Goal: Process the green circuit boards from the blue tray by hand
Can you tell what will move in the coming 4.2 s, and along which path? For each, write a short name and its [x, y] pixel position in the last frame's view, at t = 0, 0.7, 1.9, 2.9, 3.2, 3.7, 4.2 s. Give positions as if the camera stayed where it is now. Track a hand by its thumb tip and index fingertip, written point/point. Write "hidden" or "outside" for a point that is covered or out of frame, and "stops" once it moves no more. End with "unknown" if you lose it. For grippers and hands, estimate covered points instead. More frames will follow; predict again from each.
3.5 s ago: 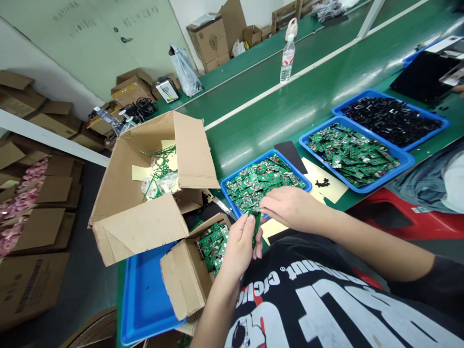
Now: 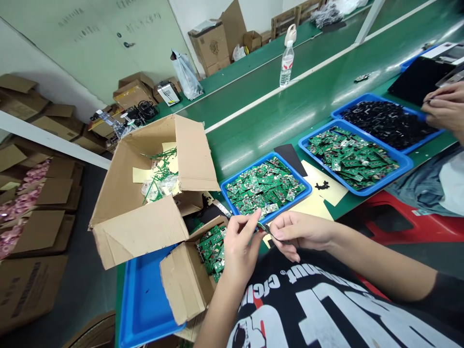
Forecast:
left hand: [257, 228]/[262, 209] [274, 241]/[266, 214] [266, 238]/[252, 219] [243, 223]/[242, 218] [251, 228]/[244, 219] [269, 245]/[259, 222] [270, 252]/[265, 234]
right hand: [274, 238]/[283, 248] [263, 224]/[270, 231] [262, 229]/[263, 231] [266, 238]/[273, 241] [266, 236]/[271, 239] [265, 226]/[268, 229] [270, 217]/[266, 221]

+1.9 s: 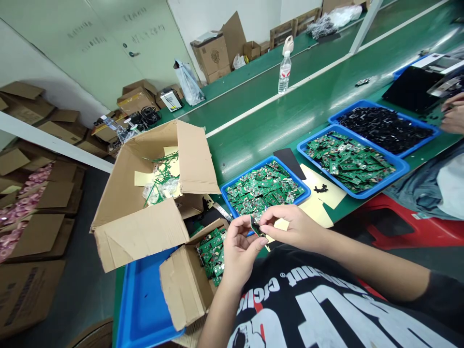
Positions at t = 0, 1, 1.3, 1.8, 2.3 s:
left hand: [265, 238]/[251, 220] [242, 224]/[241, 219] [251, 229]/[243, 220] [268, 245]/[258, 223] [269, 251]/[263, 234]
right hand: [261, 229]/[262, 232] [265, 237]/[271, 240] [264, 236]/[269, 239] [264, 227]/[266, 230] [268, 217]/[264, 222]

